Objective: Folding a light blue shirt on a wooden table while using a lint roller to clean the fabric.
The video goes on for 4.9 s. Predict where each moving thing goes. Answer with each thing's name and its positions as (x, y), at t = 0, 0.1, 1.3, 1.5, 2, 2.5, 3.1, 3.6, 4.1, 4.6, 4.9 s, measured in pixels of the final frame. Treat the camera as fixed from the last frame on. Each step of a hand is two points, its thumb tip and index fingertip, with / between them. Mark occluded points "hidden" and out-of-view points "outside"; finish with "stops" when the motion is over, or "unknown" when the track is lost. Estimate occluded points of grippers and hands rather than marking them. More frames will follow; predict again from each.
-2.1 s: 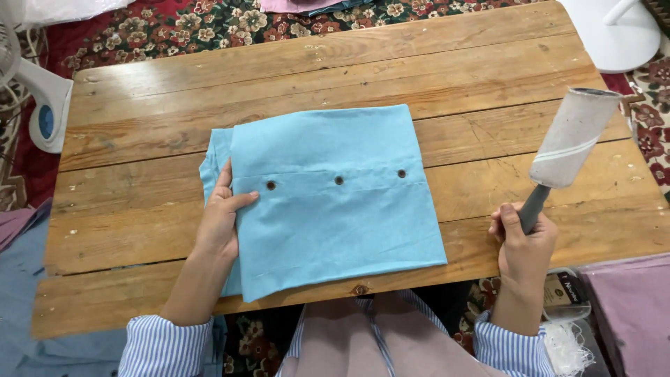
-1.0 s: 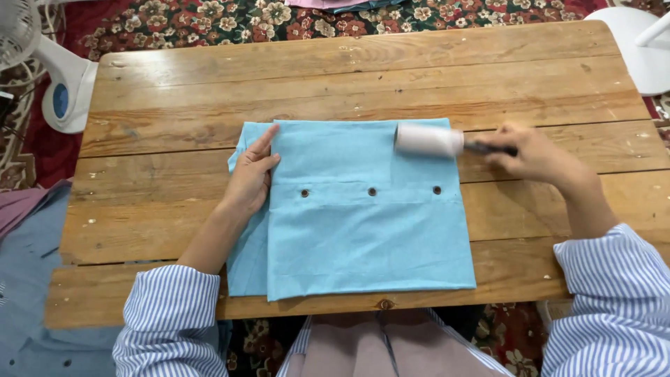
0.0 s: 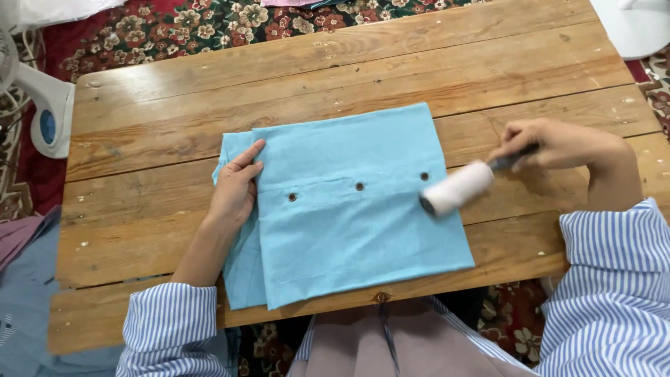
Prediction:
lint roller with gray handle: (469, 182) (463, 148) (388, 158) (376, 128) (377, 170) (329, 131) (318, 118) (362, 125) (352, 135) (452, 124) (478, 199)
left hand: (262, 164)/(263, 142) (262, 164)/(262, 142) (281, 175)/(271, 138) (281, 177)/(278, 143) (277, 189)/(274, 137) (275, 191)/(257, 131) (245, 150)/(252, 130) (249, 151)/(263, 132) (259, 158)/(271, 137) (279, 185)/(262, 155) (285, 215)/(270, 179)
right hand: (518, 162)/(487, 159) (517, 146)/(493, 135) (430, 162)/(418, 149) (420, 137)/(408, 127) (410, 157)/(393, 146) (370, 150)/(357, 134) (365, 137)/(352, 123) (406, 139)/(393, 124) (398, 141)/(385, 130) (497, 184)/(488, 142) (484, 256)/(495, 221)

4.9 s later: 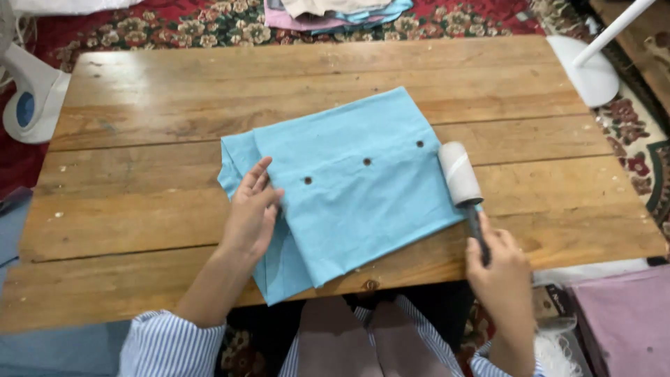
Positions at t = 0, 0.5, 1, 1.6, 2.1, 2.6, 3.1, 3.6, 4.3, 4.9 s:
lint roller with gray handle: (465, 188) (449, 192) (382, 236) (355, 243) (313, 261) (393, 223) (462, 204) (479, 206) (328, 255) (453, 99)
left hand: (282, 193)/(270, 160) (321, 259)/(297, 220) (323, 272)/(283, 236) (315, 280)/(291, 258) (333, 286)/(300, 256) (331, 284)/(294, 254) (257, 246)/(246, 219) (281, 101)/(233, 72) (318, 131)/(305, 100) (270, 142)/(254, 119)
right hand: (470, 242)/(479, 210) (459, 248)/(466, 219) (416, 293)/(415, 258) (398, 297)/(391, 260) (357, 319)/(352, 280) (409, 287)/(415, 251) (471, 264)/(479, 235) (494, 264)/(498, 233) (389, 292)/(376, 259) (443, 146)/(450, 146)

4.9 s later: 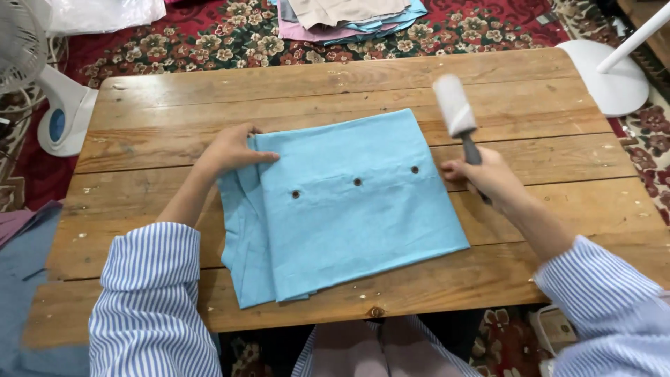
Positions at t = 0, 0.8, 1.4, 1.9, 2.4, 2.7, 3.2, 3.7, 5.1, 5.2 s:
light blue folded shirt: (339, 205) (392, 31) (379, 222) (373, 222) (375, 222) (375, 224) (375, 223) (381, 224) (377, 219) (377, 220)
lint roller with gray handle: (460, 120) outside (512, 206) (467, 197) (478, 172) (483, 214) (425, 149) (389, 197) (318, 163) (314, 193)
right hand: (448, 167)/(456, 167) (526, 33)/(568, 25) (526, 242)/(516, 219) (502, 200)/(486, 190) (521, 188)/(496, 173) (521, 216)/(502, 204) (462, 166)/(448, 160) (438, 199)/(416, 187) (362, 170)/(351, 166) (368, 199)/(351, 191)

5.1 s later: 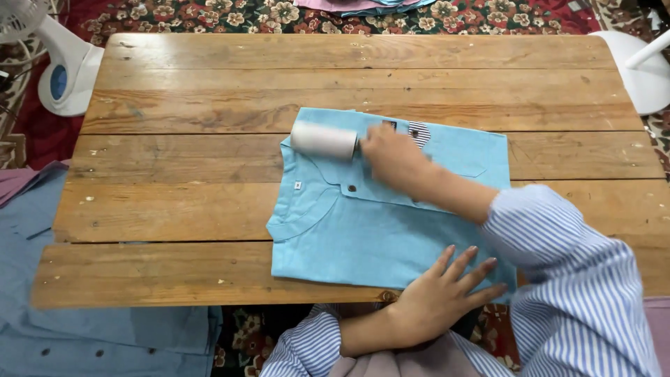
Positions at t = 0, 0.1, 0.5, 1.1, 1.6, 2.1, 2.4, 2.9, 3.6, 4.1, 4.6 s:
light blue folded shirt: (392, 205) (391, 205) (393, 207) (387, 173) (389, 169) (389, 169) (391, 171) (385, 169) (396, 193) stops
lint roller with gray handle: (337, 142) (332, 174) (474, 135) (468, 240) (362, 134) (350, 164) (343, 164) (341, 82) (346, 181) (367, 193) (434, 246)
left hand: (471, 303)/(504, 287) (471, 307)/(503, 288) (483, 290)/(504, 272) (327, 251)/(345, 233) (364, 287)/(358, 261) (357, 287)/(358, 270) (354, 290)/(356, 275) (352, 287)/(356, 275) (357, 311)/(365, 287) (349, 311)/(363, 290) (373, 348)/(384, 331)
right hand: (383, 153)/(372, 148) (387, 184)/(371, 175) (497, 150)/(490, 140) (503, 260)/(493, 241) (408, 151)/(388, 138) (403, 170)/(369, 155) (395, 173)/(364, 154) (379, 98)/(370, 91) (385, 173)/(372, 165) (415, 206)/(394, 193) (483, 256)/(460, 239)

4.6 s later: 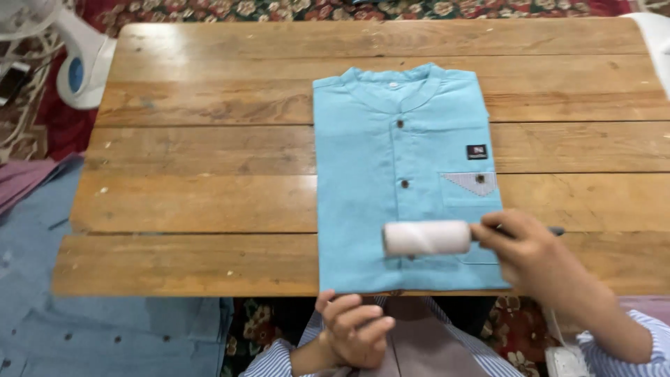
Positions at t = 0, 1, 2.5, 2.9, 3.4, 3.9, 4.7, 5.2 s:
lint roller with gray handle: (444, 237) (458, 135) (362, 106) (445, 199) (475, 192) (462, 79) (524, 184) (524, 184)
left hand: (379, 339)/(391, 322) (446, 292)/(470, 276) (440, 355)/(443, 298) (425, 374)/(433, 312) (483, 345)/(484, 272) (470, 327)/(490, 256) outside (541, 328)/(551, 326)
right hand: (495, 247)/(471, 230) (499, 148)/(481, 138) (409, 117)/(393, 106) (488, 218)/(476, 201) (520, 201)/(506, 188) (499, 93)/(491, 83) outside (587, 328)/(600, 331)

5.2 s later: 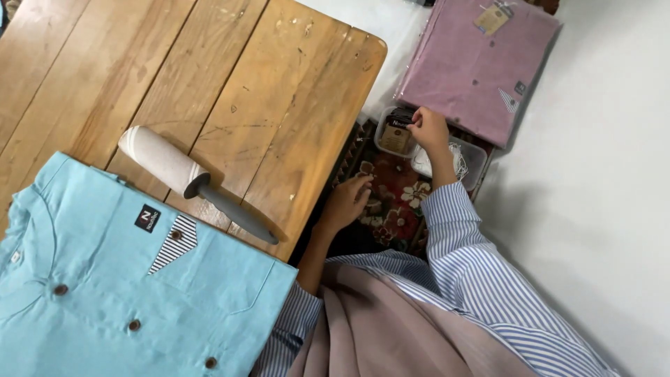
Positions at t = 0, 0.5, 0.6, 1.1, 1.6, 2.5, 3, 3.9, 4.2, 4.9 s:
brown and black hang tag: (397, 129) (399, 132) (400, 130) hidden hidden hidden hidden outside outside outside
white tag string: hidden hidden hidden hidden hidden (466, 166) (472, 147) (257, 257) (127, 324) (68, 274)
left hand: (369, 191)/(373, 179) (373, 189)/(376, 175) (372, 185)/(371, 167) (366, 176)/(371, 169) (368, 178)/(373, 169) (369, 180)/(373, 171) (368, 179)/(373, 169) outside outside (113, 368)/(48, 363)
right hand: (405, 130)/(412, 122) (413, 126)/(414, 121) (417, 133)/(415, 128) (463, 169)/(458, 159) (462, 166)/(467, 166) (469, 163)/(471, 161) (478, 147)/(477, 148) (145, 248)/(142, 243) (96, 300)/(104, 299) (109, 323)/(112, 332)

